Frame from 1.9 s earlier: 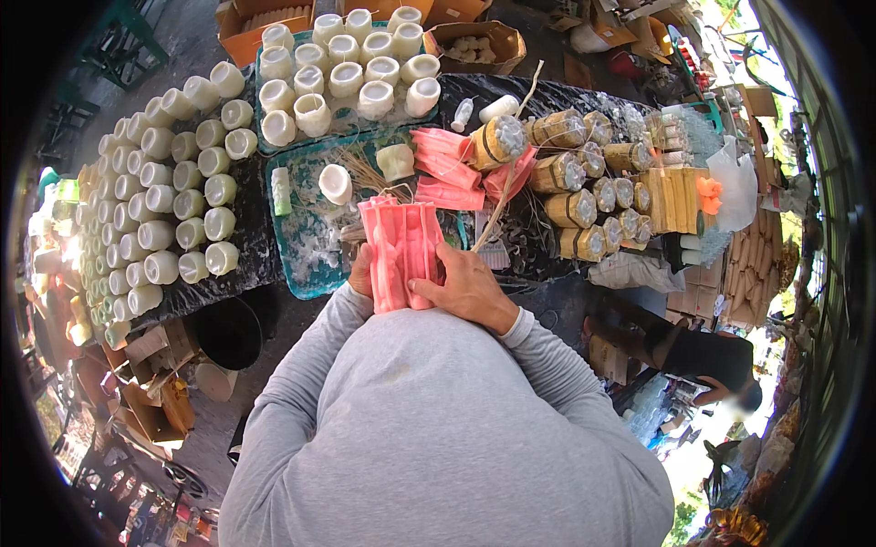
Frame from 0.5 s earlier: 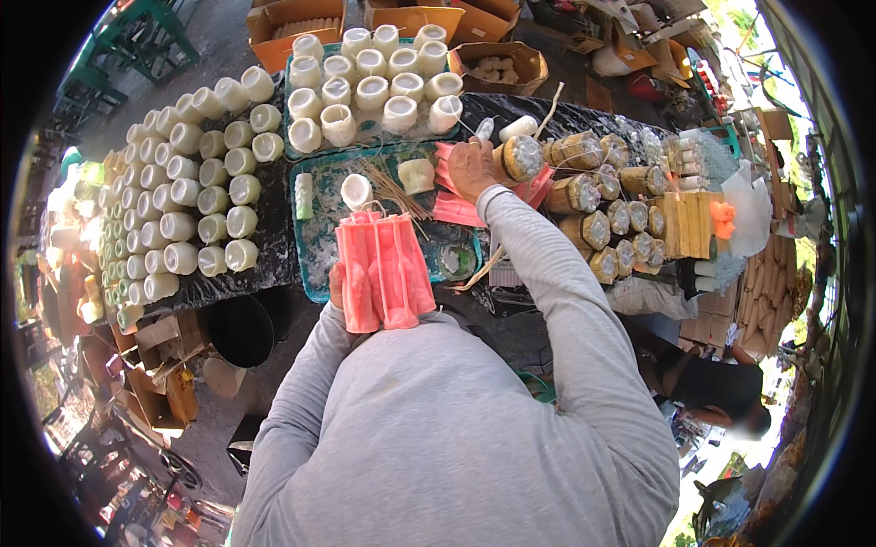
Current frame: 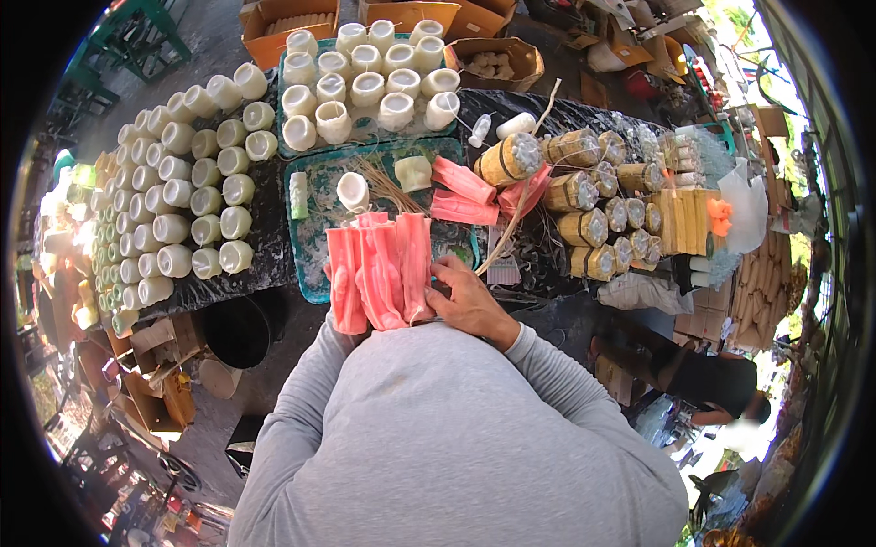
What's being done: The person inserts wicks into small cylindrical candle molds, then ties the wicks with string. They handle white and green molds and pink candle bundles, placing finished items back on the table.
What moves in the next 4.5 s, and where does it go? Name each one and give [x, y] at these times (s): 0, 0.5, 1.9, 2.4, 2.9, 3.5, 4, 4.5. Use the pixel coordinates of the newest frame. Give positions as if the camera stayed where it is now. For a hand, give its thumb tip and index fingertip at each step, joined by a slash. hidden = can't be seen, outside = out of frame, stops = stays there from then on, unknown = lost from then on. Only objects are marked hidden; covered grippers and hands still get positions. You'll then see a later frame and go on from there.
bunch of pink candles: [379, 273] [404, 273] [392, 276] [411, 278] [345, 322] [105, 354] [85, 296] [95, 288]
left hand: [333, 264]/[373, 240] [348, 275]/[385, 248] [374, 259]/[412, 234] [363, 279]/[396, 242] [318, 360]/[326, 290] [116, 371]/[106, 339] [88, 296]/[90, 290] [105, 299]/[111, 305]
right hand: [423, 293]/[421, 270] [450, 207]/[455, 189] [456, 198]/[449, 169] [500, 286]/[477, 221] [384, 317]/[352, 272] [108, 336]/[102, 312] [85, 277]/[82, 253] [95, 272]/[92, 246]

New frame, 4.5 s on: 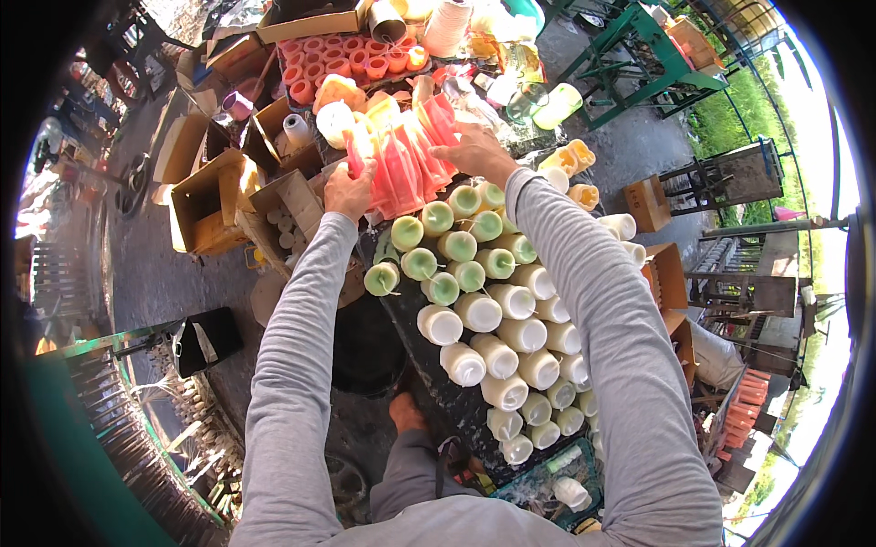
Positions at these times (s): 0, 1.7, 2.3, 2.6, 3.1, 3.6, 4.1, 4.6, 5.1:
bunch of pink candles: [402, 157] [409, 158] [433, 152] [452, 149] stops
left hand: [374, 163]/[359, 166] [385, 170]/[365, 170] [466, 94]/[424, 64] [467, 109]/[451, 84] [496, 116]/[484, 83] [533, 517]/[545, 504] outside/[539, 538] stops
right hand: [429, 154]/[456, 129] [438, 146]/[457, 120] [540, 275]/[552, 250] [555, 397]/[569, 373] [536, 510]/[543, 500] [555, 539]/[558, 538] [578, 528]/[566, 530] [566, 531]/[561, 532] [563, 545]/[558, 546]

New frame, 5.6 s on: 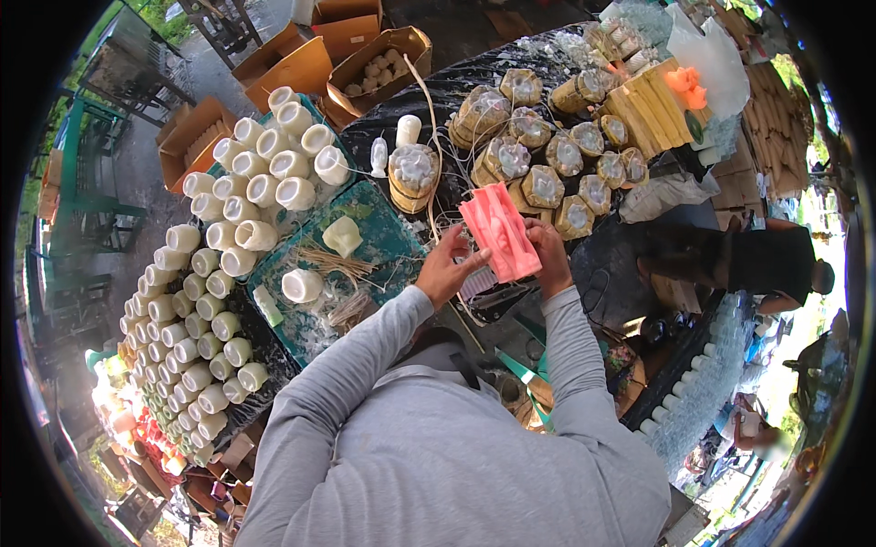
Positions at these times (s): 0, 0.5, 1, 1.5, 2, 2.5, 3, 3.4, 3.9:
pink molded candle: [504, 232] [423, 231] [280, 313] [177, 424] [140, 420] [140, 415] [140, 415] hidden hidden
pink molded candle: [487, 238] [404, 242] [280, 343] [210, 461] [201, 504] [145, 456] [157, 423] [162, 418] [153, 422]
left hand: [484, 255]/[467, 228] [405, 246]/[435, 205] [265, 353]/[273, 296] [205, 460]/[200, 444] [205, 504]/[203, 501] [152, 462]/[139, 456] [167, 428]/[148, 425] [160, 421]/[154, 418] [152, 418]/[138, 413]
right hand: [525, 236]/[514, 230] [476, 281]/[464, 251] [327, 334]/[310, 291] [185, 417]/[185, 409] [143, 409]/[139, 408] [139, 411]/[133, 402] [175, 399]/[170, 387] [220, 408]/[219, 392] [376, 346]/[386, 335]

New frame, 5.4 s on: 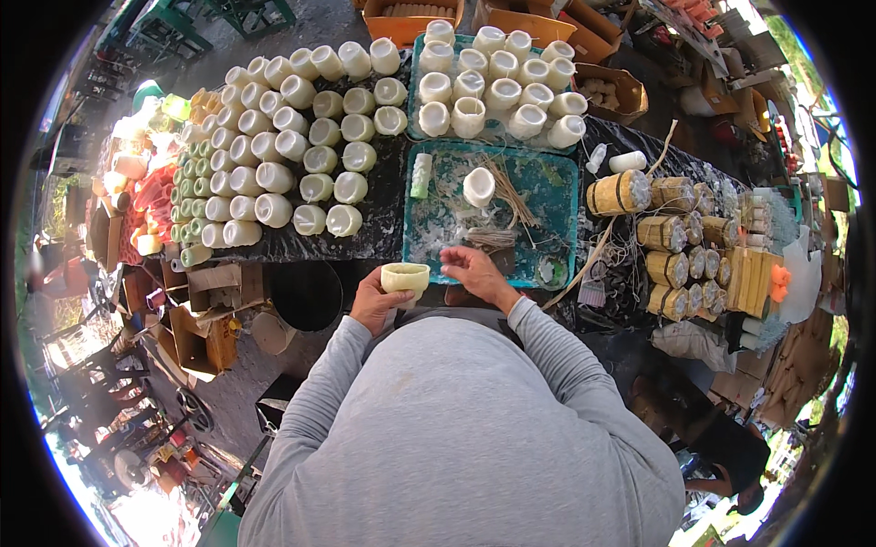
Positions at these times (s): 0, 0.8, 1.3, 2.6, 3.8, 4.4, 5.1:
pale green candle mold: [405, 280] [368, 279] [362, 289] [361, 288] [431, 285] [424, 295] [427, 304]
white wick: hidden hidden hidden hidden [498, 252] [494, 297] [490, 261]
left hand: [412, 294]/[406, 268] [377, 307]/[362, 257] [374, 312]/[357, 271] [369, 301]/[348, 271] [445, 274]/[440, 257] [427, 309]/[414, 275] [439, 315]/[433, 276]
right hand: [445, 274]/[442, 251] [461, 238]/[467, 231] [463, 221]/[466, 215] [445, 188]/[449, 186] [451, 258]/[450, 247] [444, 300]/[448, 296] [438, 281]/[440, 278]

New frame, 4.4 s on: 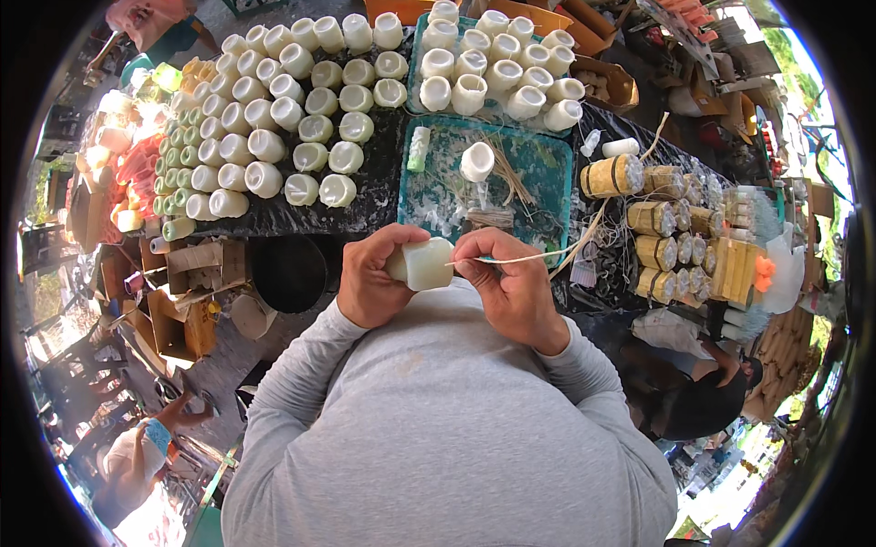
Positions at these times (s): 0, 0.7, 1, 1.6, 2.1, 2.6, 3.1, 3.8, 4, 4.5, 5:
pale green candle mold: [424, 264] [428, 274] [434, 267] [436, 269] [433, 260] [449, 267] [441, 268] [437, 266] [435, 264] [436, 259] [434, 266]
white wick: [509, 258] [502, 223] [510, 233] [504, 241] [522, 244] [530, 257] [505, 233] [494, 225] [491, 224] [516, 247] [494, 326]
left hand: [433, 275]/[422, 237] [449, 278]/[443, 238] [444, 247]/[445, 235] [445, 254]/[450, 243] [451, 272]/[437, 217] [454, 276]/[450, 244] [445, 277]/[441, 245] [442, 277]/[437, 243] [443, 277]/[435, 242] [449, 278]/[439, 227] [438, 280]/[437, 240]
right hand: [457, 261]/[461, 257] [450, 243]/[450, 241] [449, 241]/[449, 234] [450, 251]/[452, 246] [476, 248]/[473, 244] [482, 255]/[483, 252] [463, 253]/[465, 247] [455, 252]/[459, 246] [454, 249]/[456, 246] [455, 247]/[460, 244] [448, 267]/[450, 266]

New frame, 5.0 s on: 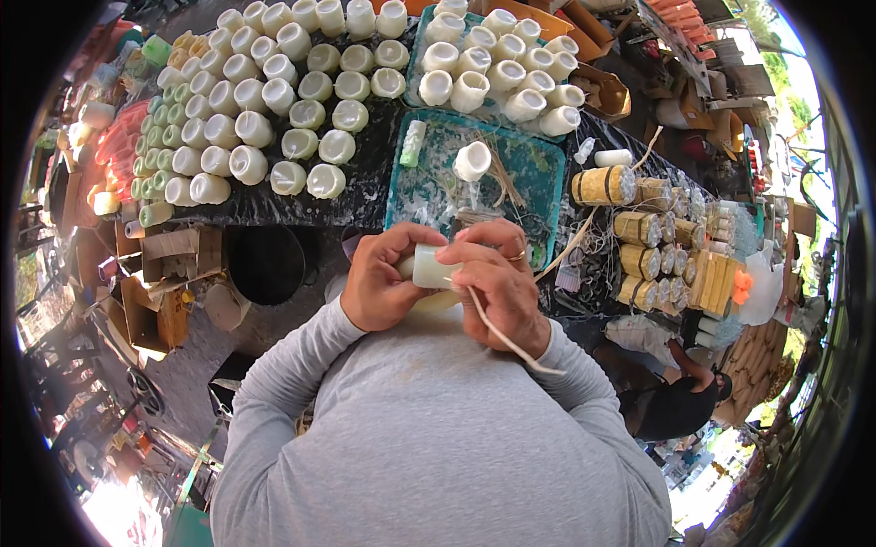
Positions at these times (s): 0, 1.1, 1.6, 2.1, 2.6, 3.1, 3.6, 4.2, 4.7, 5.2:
pale green candle mold: [434, 269] [417, 266] [421, 263] [419, 265] [419, 269] [421, 268] [421, 263] [423, 253] [420, 250] [411, 233]
white wick: [501, 335] [529, 261] [491, 214] [453, 199] [437, 200] [424, 217] [416, 223] [419, 188] [433, 207] hidden
left hand: [438, 284]/[438, 242] [442, 281]/[420, 221] [438, 273]/[431, 243] [435, 269]/[431, 248] [437, 271]/[427, 254] [436, 273]/[427, 249] [436, 280]/[424, 224] [430, 278]/[422, 212] [443, 269]/[416, 219] [384, 215]/[395, 194]
right hand: [454, 272]/[459, 273] [459, 262]/[460, 255] [439, 248]/[444, 244] [430, 244]/[438, 241] [429, 254]/[437, 249] [430, 255]/[436, 249] [435, 258]/[437, 249] [443, 248]/[445, 243] [445, 239]/[444, 223] [432, 246]/[431, 204]

